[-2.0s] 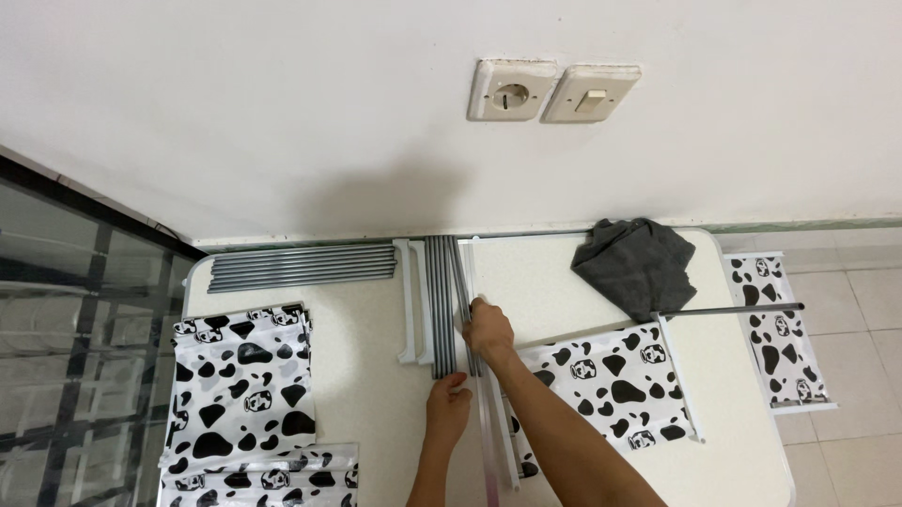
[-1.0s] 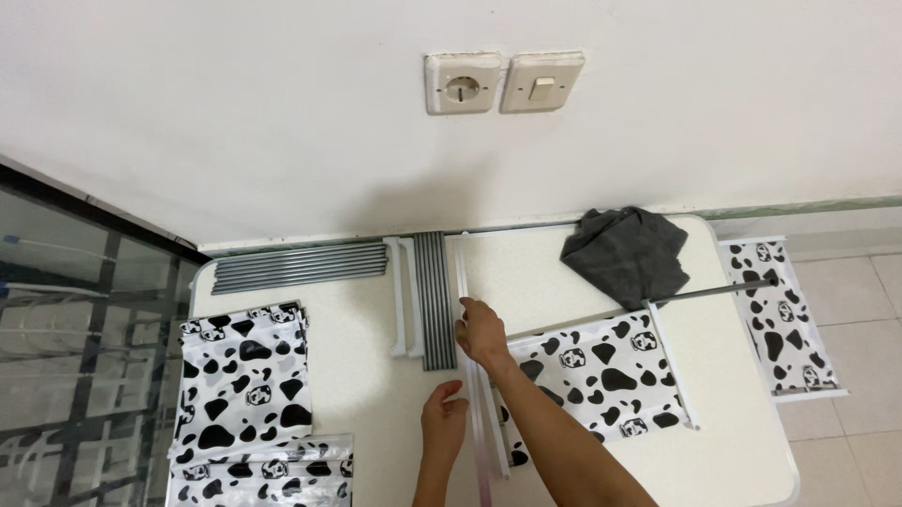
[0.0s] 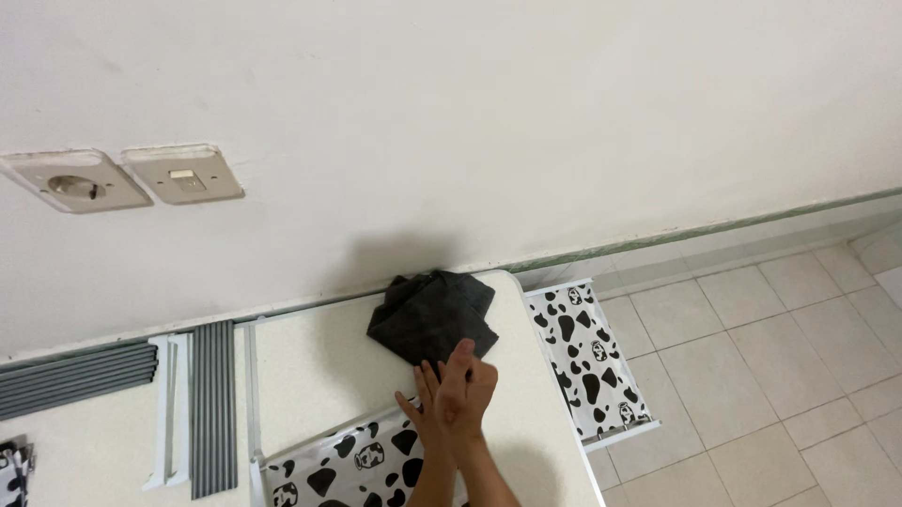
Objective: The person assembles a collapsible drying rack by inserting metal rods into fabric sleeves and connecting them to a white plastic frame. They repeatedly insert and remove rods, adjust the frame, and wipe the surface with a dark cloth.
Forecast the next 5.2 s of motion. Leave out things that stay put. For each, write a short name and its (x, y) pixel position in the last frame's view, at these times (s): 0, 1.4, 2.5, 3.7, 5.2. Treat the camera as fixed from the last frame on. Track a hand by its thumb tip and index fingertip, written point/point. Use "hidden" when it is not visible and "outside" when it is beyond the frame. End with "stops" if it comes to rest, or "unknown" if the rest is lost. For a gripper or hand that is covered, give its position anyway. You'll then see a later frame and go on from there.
short gray metal rod: hidden hidden (496, 337) (237, 420) (229, 396)
left hand: (462, 391)/(438, 356) (472, 382)/(445, 346) (479, 393)/(447, 361) (227, 505)/(241, 488) (255, 450)/(267, 461)
right hand: (466, 341)/(455, 386) (452, 324)/(463, 363) (481, 298)/(530, 330) (245, 431)/(258, 418) (496, 422)/(495, 432)

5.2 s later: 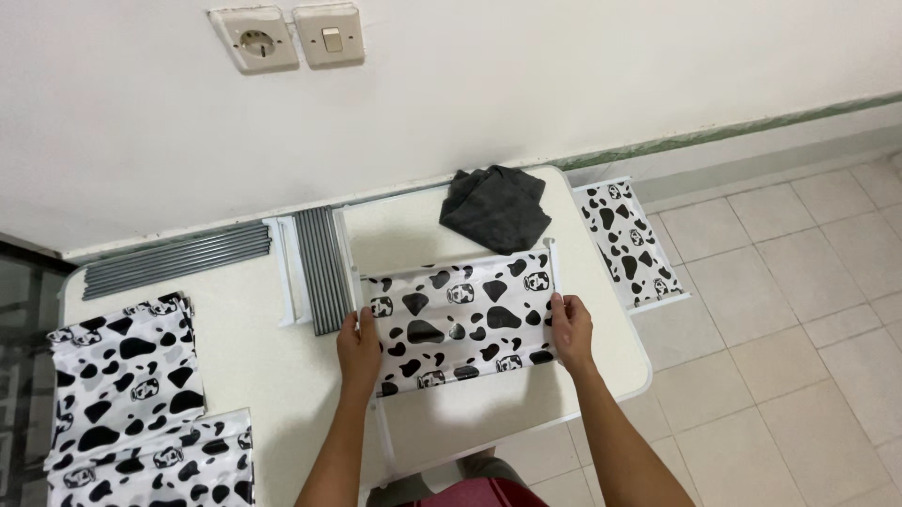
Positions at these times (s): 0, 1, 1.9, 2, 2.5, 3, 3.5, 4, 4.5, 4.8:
cow-print fabric sleeve: (462, 321) (523, 360) (519, 222) (525, 212) (534, 241) (564, 246) (573, 267) (529, 281) (495, 296) (498, 300)
white plastic side bracket: (365, 345) (386, 341) (397, 307) (404, 304) (415, 273) (349, 302) (328, 311) (279, 277) (260, 270) (243, 271)
white plastic side bracket: (558, 303) (630, 318) (624, 139) (632, 134) (643, 212) (696, 213) (687, 242) (652, 264) (619, 286) (624, 293)
left hand: (368, 307)/(374, 320) (380, 318)/(386, 336) (360, 263)/(389, 268) (374, 260)/(402, 261) (393, 289)/(418, 312) (342, 338)/(360, 345) (336, 349)/(347, 344) (287, 310)/(289, 309) (269, 314)/(292, 311) (293, 306)/(292, 309)
right hand: (555, 296)/(553, 308) (385, 295)/(402, 289) (470, 318)/(490, 349) (468, 319)/(485, 344) (429, 323)/(427, 334) (454, 306)/(433, 320) (471, 355)/(469, 328) (418, 332)/(417, 339) (383, 337)/(397, 341) (383, 336)/(401, 342)

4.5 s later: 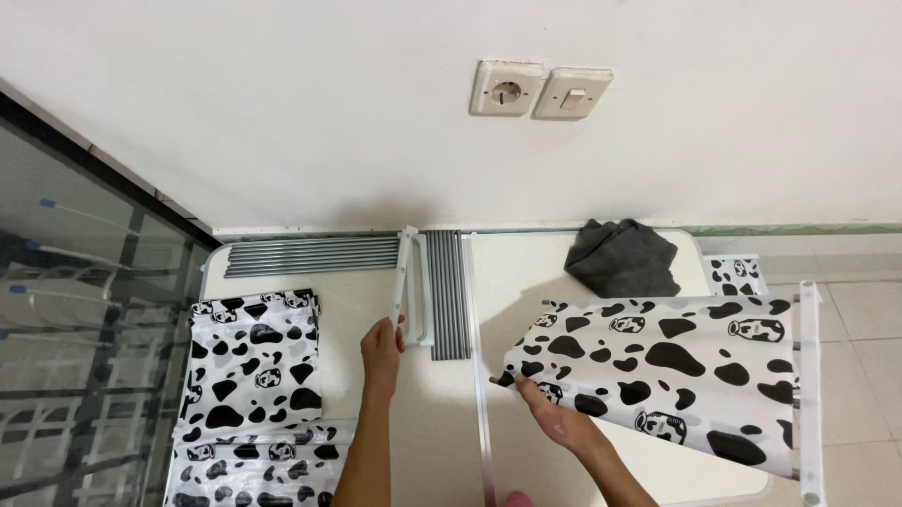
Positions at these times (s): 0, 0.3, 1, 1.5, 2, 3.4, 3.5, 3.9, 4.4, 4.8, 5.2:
cow-print fabric sleeve: (655, 369) (659, 374) (655, 380) (635, 373) (623, 296) (307, 338) (287, 342) (308, 465) (295, 473) (288, 470) (279, 483)
white plastic side bracket: (810, 394) (816, 403) (814, 413) (789, 394) (778, 316) (723, 379) (724, 386) (687, 400) (658, 372) (647, 362) (638, 359)
long gray metal rod: hidden hidden hidden hidden hidden (601, 394) (600, 391) (567, 404) (545, 401) (535, 398) (523, 398)
long gray metal rod: hidden hidden hidden hidden hidden (612, 353) (614, 350) (581, 363) (554, 356) (544, 355) (528, 352)
long gray metal rod: hidden hidden hidden hidden hidden (629, 317) (635, 317) (600, 331) (568, 319) (555, 311) (541, 312)
long gray metal rod: hidden hidden hidden hidden (485, 185) (644, 281) (654, 283) (615, 299) (577, 280) (561, 272) (548, 272)
left hand: (387, 322)/(405, 321) (413, 320)/(409, 321) (419, 320)/(410, 323) (469, 319)/(457, 345) (525, 283)/(528, 268) (154, 333)/(151, 332) (128, 335)/(126, 334) (193, 449)/(190, 448) (169, 471)/(179, 464) (169, 465)/(159, 468) (304, 442)/(263, 453)
right hand: (519, 380)/(517, 382) (515, 377)/(519, 383) (513, 381)/(515, 388) (506, 382)/(481, 395) (507, 379)/(515, 384) (729, 366)/(712, 364) (734, 378)/(717, 374) (697, 391)/(679, 387) (670, 366)/(649, 363) (658, 353)/(639, 351) (646, 349)/(628, 351)

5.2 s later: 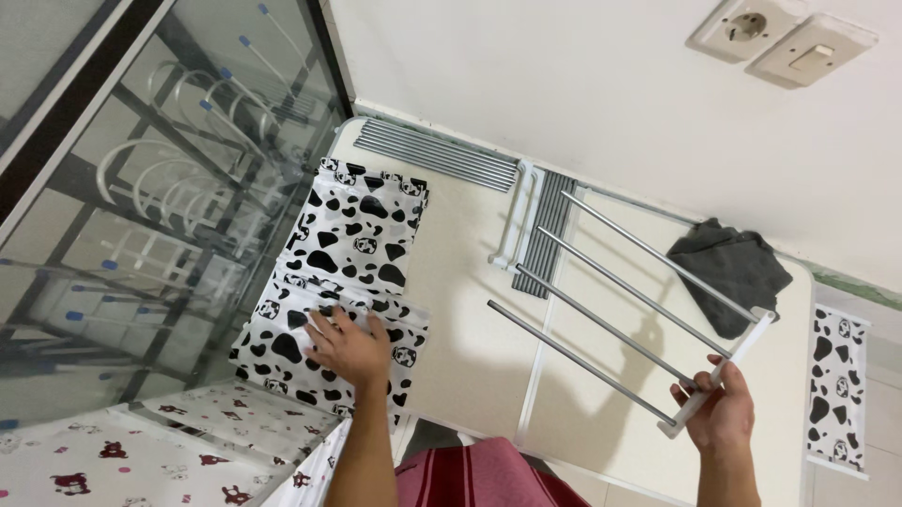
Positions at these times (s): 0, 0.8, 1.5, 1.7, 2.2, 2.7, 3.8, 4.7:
cow-print fabric sleeve: (335, 342) (318, 334) stops
white plastic side bracket: (719, 372) (730, 385) (719, 381) (729, 404) (813, 443) (761, 430) (721, 438) (654, 363)
long gray metal rod: (581, 362) (590, 386) (621, 324) (672, 341) (728, 392) (710, 368) (452, 176) (450, 168)
long gray metal rod: (603, 324) (617, 325) (618, 274) (657, 281) (701, 316) (701, 300) (632, 335) (563, 275)
long gray metal rod: (633, 292) (646, 290) (663, 257) (705, 270) (767, 307) (756, 298) (681, 323) (602, 251)
long gray metal rod: (660, 256) (668, 257) (704, 233) (747, 257) (831, 289) (803, 291) (727, 306) (637, 225)
left hand: (372, 316)/(336, 310) (396, 299)/(378, 311) (603, 315)/(617, 310) (656, 327)/(660, 332) (680, 339)/(674, 349) (686, 354)/(689, 350) (446, 173)/(443, 183) (547, 262)/(557, 259)
right hand: (733, 367)/(711, 361) (749, 379)/(723, 374) (738, 373)/(716, 366) (769, 391)/(735, 391) (851, 442)/(803, 433) (803, 426)/(766, 420) (753, 438)/(719, 429) (687, 347)/(660, 351)

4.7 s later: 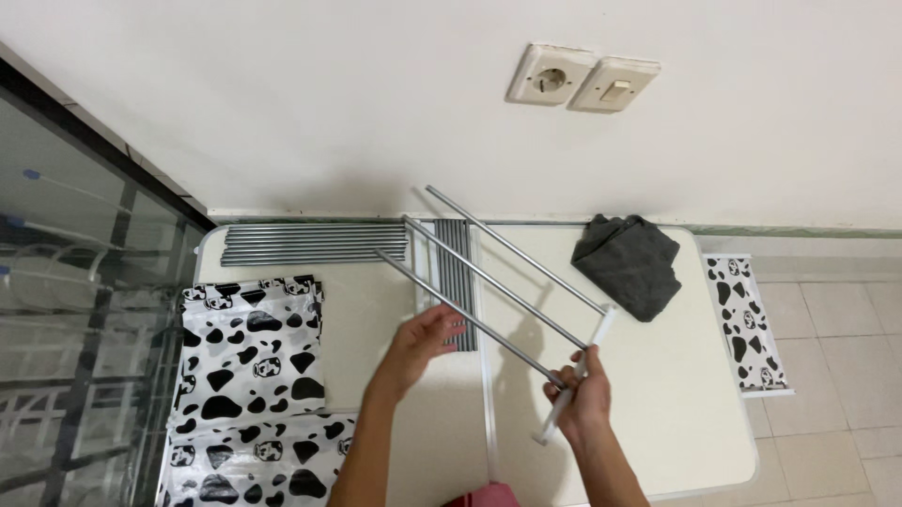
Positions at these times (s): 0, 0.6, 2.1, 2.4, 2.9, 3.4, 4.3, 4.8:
white plastic side bracket: (576, 375) (575, 357) (645, 364) (597, 363) (535, 345) (525, 339) (537, 362) (591, 344)
long gray metal rod: (469, 318) (448, 319) (332, 316) (310, 290) (306, 272) (312, 272) hidden hidden
long gray metal rod: (495, 283) (482, 280) (567, 279) (513, 278) (439, 276) (421, 274) (437, 269) (474, 297)
long gray metal rod: (516, 249) (502, 240) (592, 245) (534, 240) (459, 237) (440, 233) (442, 234) (489, 251)
left hand: (444, 319)/(455, 309) (472, 330)/(479, 323) (357, 314)/(361, 317) (325, 283)/(326, 289) (319, 265)/(321, 271) (331, 265)/(336, 272) (459, 286)/(471, 279) (479, 294)/(483, 285)
right hand: (598, 348)/(577, 361) (590, 331)/(569, 346) (662, 345)/(636, 352) (617, 340)/(594, 350) (553, 320)/(531, 333) (540, 309)/(519, 324) (545, 324)/(526, 337) (598, 319)/(575, 330)

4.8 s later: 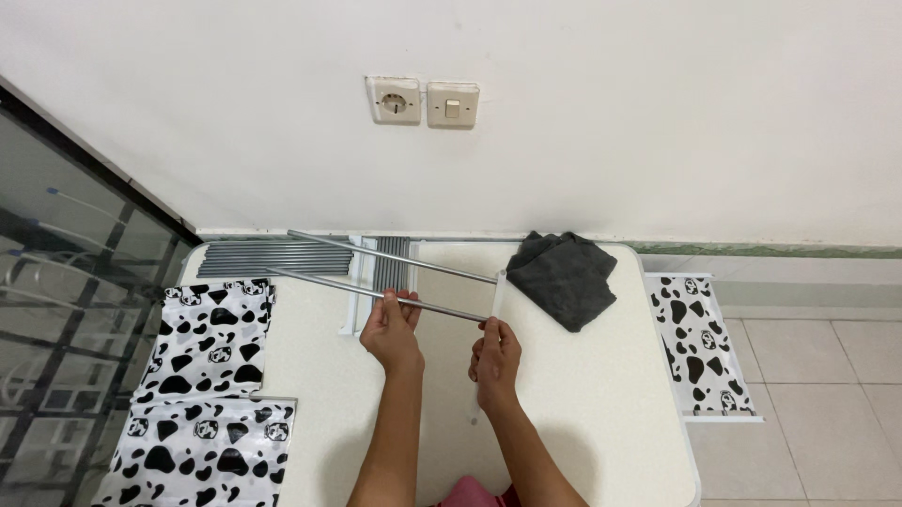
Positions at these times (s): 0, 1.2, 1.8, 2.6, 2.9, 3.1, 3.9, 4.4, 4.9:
white plastic side bracket: (490, 342) (468, 378) (476, 362) (494, 367) (458, 367) (451, 377) (436, 383) (429, 366) (517, 397)
long gray metal rod: (376, 294) (389, 244) (356, 297) (292, 313) (264, 288) (267, 282) (283, 285) hidden hidden
long gray metal rod: (393, 256) (394, 213) (373, 265) (426, 262) (394, 267) (399, 276) (390, 280) (324, 256) (403, 287)
left hand: (389, 295)/(398, 289) (430, 298)/(439, 289) (403, 307)/(407, 298) (303, 315)/(306, 318) (283, 288)/(285, 291) (287, 279)/(291, 282) (335, 283)/(340, 288) (364, 267)/(375, 270) (458, 295)/(460, 286)
right hand: (495, 318)/(478, 330) (473, 335)/(463, 349) (483, 331)/(470, 346) (504, 341)/(489, 352) (470, 341)/(454, 352) (466, 351)/(450, 361) (452, 355)/(436, 365) (436, 338)/(425, 354) (521, 363)/(506, 380)

